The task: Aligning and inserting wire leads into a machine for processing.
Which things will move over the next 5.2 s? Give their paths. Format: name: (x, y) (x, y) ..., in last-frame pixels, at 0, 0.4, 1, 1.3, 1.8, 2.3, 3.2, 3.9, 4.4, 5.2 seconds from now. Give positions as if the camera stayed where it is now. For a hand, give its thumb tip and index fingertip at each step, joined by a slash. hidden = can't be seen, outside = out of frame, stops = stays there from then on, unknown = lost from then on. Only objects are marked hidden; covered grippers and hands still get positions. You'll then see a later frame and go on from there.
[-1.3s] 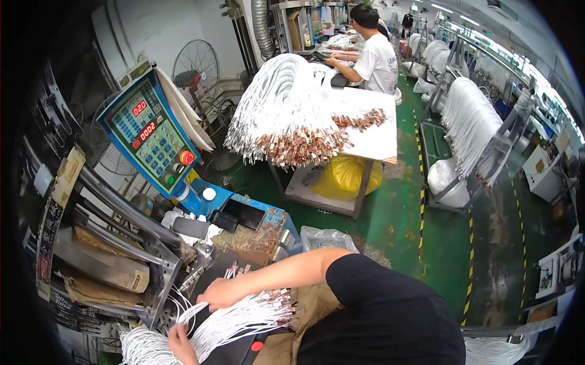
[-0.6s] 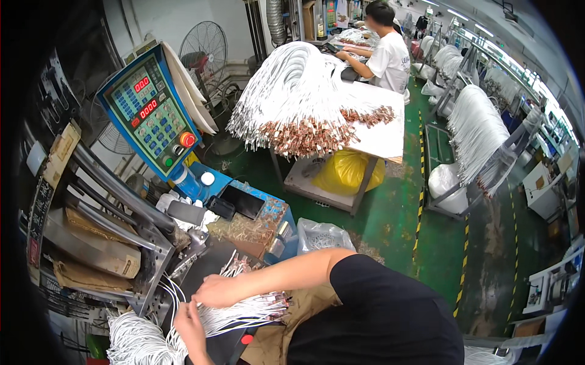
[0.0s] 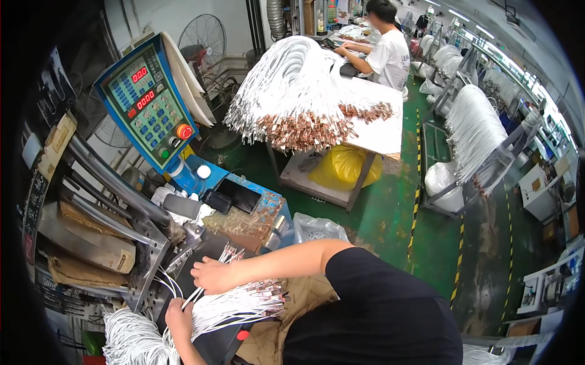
small bunch of white cables with copper plugs: (190, 299) (194, 304) (215, 316) (196, 299) (203, 295) (210, 295) (208, 299) (214, 297) (216, 299) (221, 300)
metal fixture bar: hidden hidden hidden hidden (181, 263) (188, 266) (189, 260) (196, 264) (196, 267) (196, 278)
small bunch of white cables with molded plugs: (170, 284) (170, 284) (170, 284) (170, 284) (170, 284) (170, 284) (170, 284) (170, 284) (170, 284) (156, 285)
left hand: (188, 305)/(183, 307) (189, 309)/(188, 312) (211, 298)/(218, 297) (182, 278)/(187, 271) (191, 275)/(197, 271) (205, 270)/(212, 272) (198, 273)/(208, 276) (199, 273)/(208, 274) (198, 281)/(206, 284) (163, 282)/(174, 281)
right hand: (204, 281)/(199, 277) (205, 284)/(204, 281) (190, 281)/(186, 276) (217, 292)/(215, 283) (202, 259)/(192, 254) (201, 256)/(199, 258) (204, 259)/(200, 254) (210, 269)/(209, 258) (208, 272)/(207, 261) (143, 224)/(145, 224)

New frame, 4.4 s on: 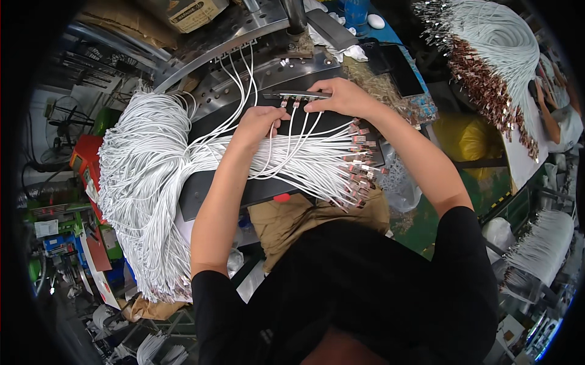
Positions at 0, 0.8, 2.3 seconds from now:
metal fixture bar: (298, 95) (288, 105) hidden
small bunch of white cables with molded plugs: (245, 91) (230, 83) (287, 118)
metal fixture bar: (236, 51) hidden (295, 105)
left hand: (282, 109)/(287, 118) (243, 85)/(255, 92) (308, 124)/(302, 127)
right hand: (306, 109)/(309, 98) (258, 20)/(261, 21) (322, 108)/(313, 99)

